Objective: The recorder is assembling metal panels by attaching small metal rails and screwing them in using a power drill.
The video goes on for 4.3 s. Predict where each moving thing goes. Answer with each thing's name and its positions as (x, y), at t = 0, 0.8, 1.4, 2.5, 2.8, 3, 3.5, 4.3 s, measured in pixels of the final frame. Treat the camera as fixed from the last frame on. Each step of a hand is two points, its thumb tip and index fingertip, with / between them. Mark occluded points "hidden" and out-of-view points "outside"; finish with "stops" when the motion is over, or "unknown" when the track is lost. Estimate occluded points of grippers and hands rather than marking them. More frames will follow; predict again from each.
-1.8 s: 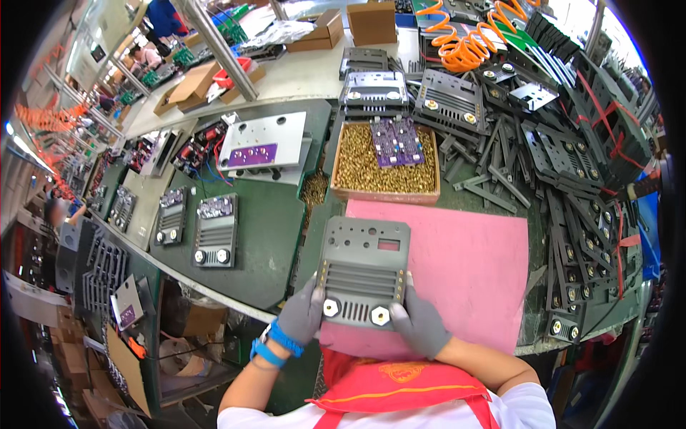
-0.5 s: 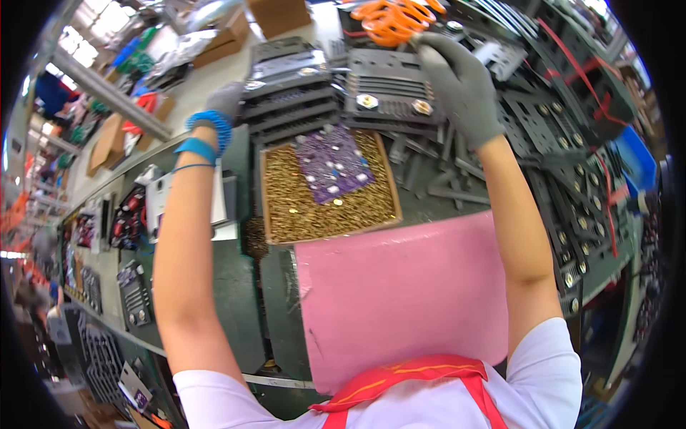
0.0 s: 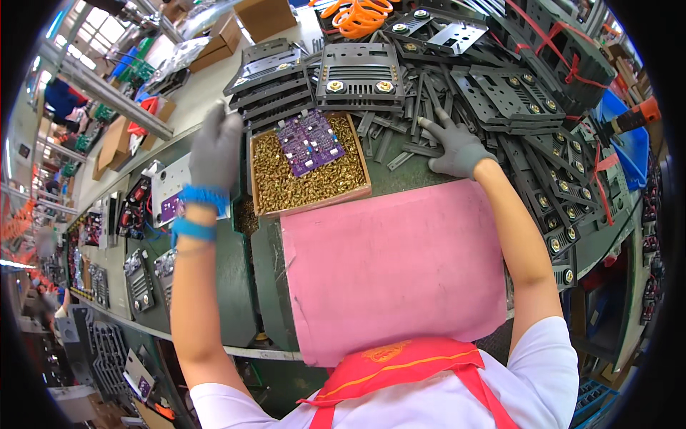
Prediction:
gray metal rail: hidden (414, 302) (369, 313) (378, 320) (376, 325) (376, 324) (383, 320) (375, 318)
gray metal rail: hidden (392, 246) (341, 264) (377, 310) (375, 314) (367, 314) (363, 290) (363, 290)
gray metal rail: hidden hidden (384, 278) (384, 278) (384, 278) (384, 278) (382, 273) (378, 307)
left hand: (234, 116)/(220, 103) (412, 342)/(381, 294) (356, 325)/(371, 309) (350, 324)/(347, 313) (347, 328)/(343, 317) (348, 336)/(332, 315) (358, 329)/(358, 311) (363, 319)/(372, 295)
right hand: (433, 162)/(422, 115) (411, 268)/(413, 257) (462, 257)/(458, 237) (414, 311)/(406, 299) (412, 313)/(408, 302) (419, 313)/(412, 299) (424, 289)/(411, 279) (421, 270)/(411, 256)

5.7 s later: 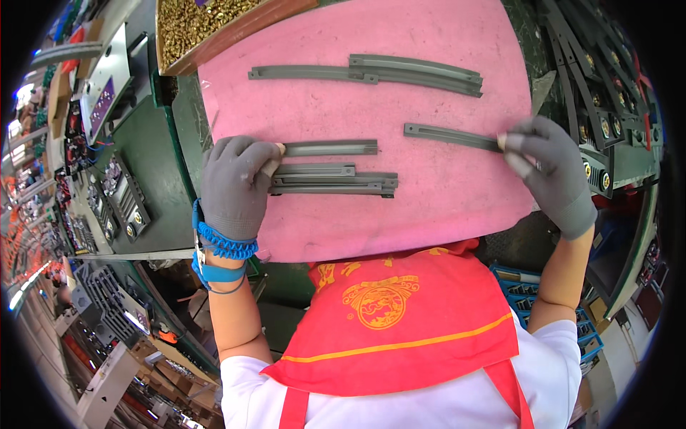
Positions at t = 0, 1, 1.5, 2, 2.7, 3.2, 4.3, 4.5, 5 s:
gray metal rail: (332, 190) (308, 191) (305, 163) (322, 201) stops
gray metal rail: (459, 136) (460, 157) stops
gray metal rail: hidden hidden hidden (314, 120) (450, 141) stops
gray metal rail: (313, 73) (313, 73) (313, 73) (313, 73) (313, 73) (304, 155) (297, 157) stops
gray metal rail: (416, 65) (304, 130) (293, 120) (281, 109) (281, 109) (297, 97) (428, 108) (457, 116) (459, 134)
left hand: (272, 158)/(273, 151) (305, 186)/(304, 144) (342, 166)/(329, 136) (329, 200)/(293, 154) (308, 206)/(286, 174) (270, 172)/(269, 158) (303, 127)/(302, 107) (265, 171)/(253, 142) (345, 207)/(310, 161)
right hand: (514, 158)/(505, 137) (364, 195)/(337, 174) (243, 120)/(226, 129) (380, 105)/(369, 94) (495, 114)/(489, 100) (364, 67)/(351, 58) (455, 106)/(447, 94) (484, 117)/(476, 108) (424, 43)/(414, 30)

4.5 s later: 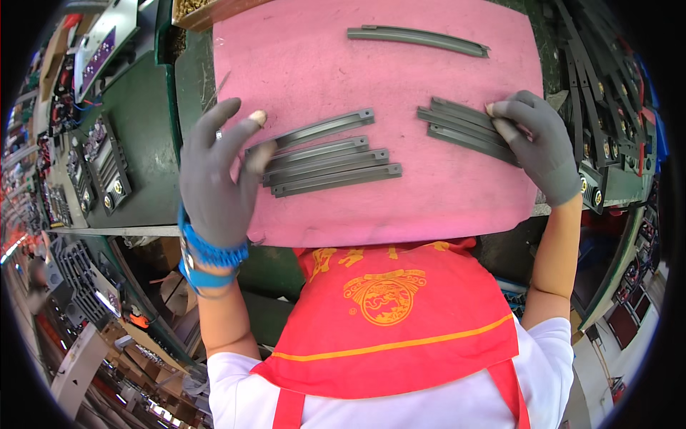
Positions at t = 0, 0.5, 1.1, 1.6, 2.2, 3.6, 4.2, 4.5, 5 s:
gray panel with two brass sockets: hidden hidden hidden hidden hidden hidden (346, 53) (460, 143) (487, 132)
gray metal rail: (474, 116) (472, 133) (472, 133) (472, 133) (472, 133) (472, 133) (472, 133) (472, 133) hidden
gray metal rail: (418, 38) (408, 31) (455, 112) (473, 118) (473, 118) (473, 118) (473, 118) (473, 118) hidden
gray metal rail: (424, 36) (424, 36) (424, 36) (424, 36) (424, 36) (424, 36) (434, 32) (438, 30) (434, 13)
left hand: (274, 144)/(265, 109) (353, 192)/(322, 139) (418, 181)/(434, 138) (451, 181)/(461, 140) (414, 143)/(419, 95) (277, 209)/(319, 187) (278, 257)/(248, 142) (386, 254)/(403, 210) (448, 200)/(485, 164)
right hand: (499, 121)/(493, 111) (454, 41)/(446, 27) (514, 123)/(508, 104) unknown

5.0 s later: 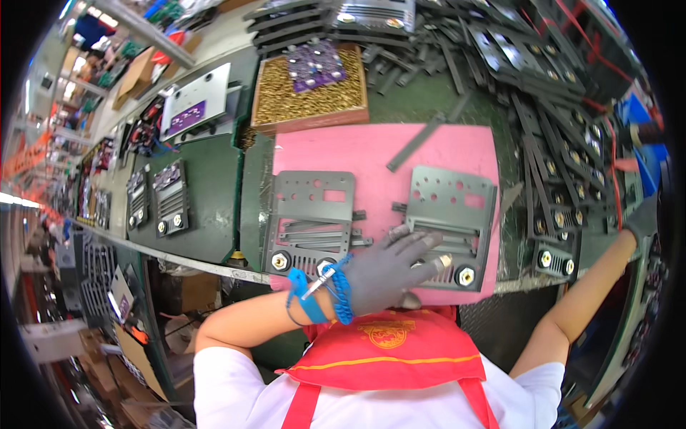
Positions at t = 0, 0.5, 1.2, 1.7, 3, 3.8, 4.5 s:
orange and black power drill: (648, 134) (653, 146) (584, 137) (574, 196) hidden hidden hidden
handful of brass screws: hidden hidden hidden (281, 68) (400, 265) hidden hidden
left hand: (414, 273)/(438, 246) (290, 75)/(286, 61) (288, 73)/(282, 68) (270, 55)/(284, 65) (406, 228)/(431, 234) (414, 230)/(443, 254) (427, 298)/(434, 290)

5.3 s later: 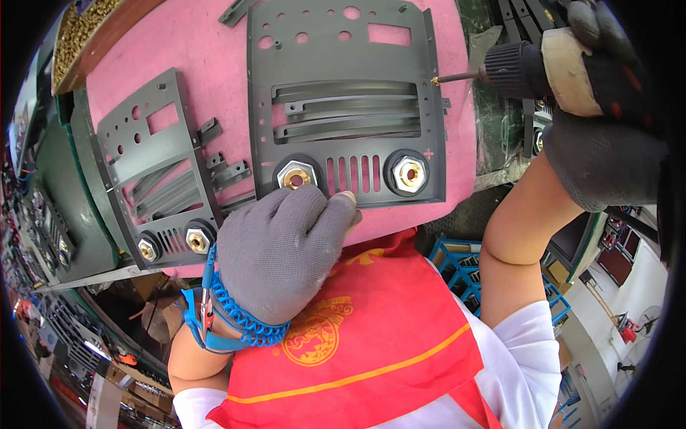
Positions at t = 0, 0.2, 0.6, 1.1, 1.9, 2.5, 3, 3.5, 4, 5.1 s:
gray panel with two brass sockets: (345, 102) (350, 102) (350, 103) (350, 102) (351, 94) (351, 94) (351, 94) (356, 98) (371, 108) (372, 114)
left hand: (339, 225)/(345, 200) (340, 225)/(347, 200) (337, 223)/(349, 200) (343, 223)/(350, 204) (374, 87)/(425, 129) (361, 72)/(423, 130) (360, 96)/(443, 149) (335, 227)/(358, 196) (357, 231)/(374, 202) (362, 227)/(375, 209)

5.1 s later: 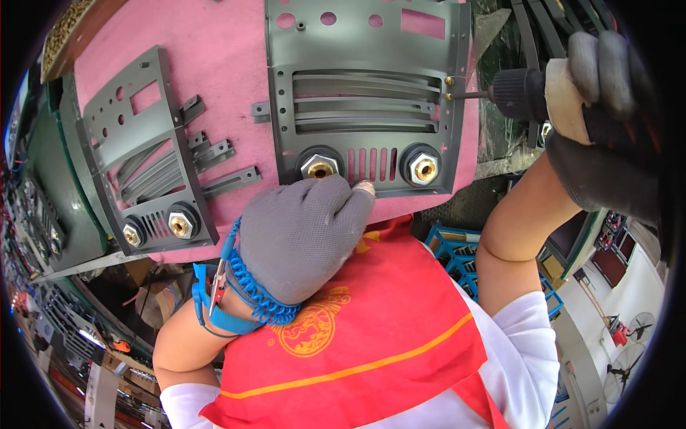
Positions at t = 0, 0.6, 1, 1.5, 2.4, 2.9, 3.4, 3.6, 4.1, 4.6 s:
gray panel with two brass sockets: (366, 91) (371, 74) (371, 74) (371, 74) (346, 89) (349, 95) (349, 80) stops
orange and black power drill: hidden hidden hidden hidden (582, 151) (555, 133) (607, 182) (617, 219) (638, 227) (646, 238)
handful of brass screws: hidden (349, 185) (341, 183) (348, 181) hidden hidden (310, 176) (346, 189) (351, 169) (338, 171)
left hand: (352, 213)/(367, 193) (381, 110)/(407, 98) (370, 72)/(408, 97) (348, 73)/(408, 137) (327, 221)/(345, 192) (325, 222)/(340, 195) (368, 187)/(372, 156) (368, 121)/(402, 109) (354, 57)/(415, 128) (332, 50)/(396, 92)

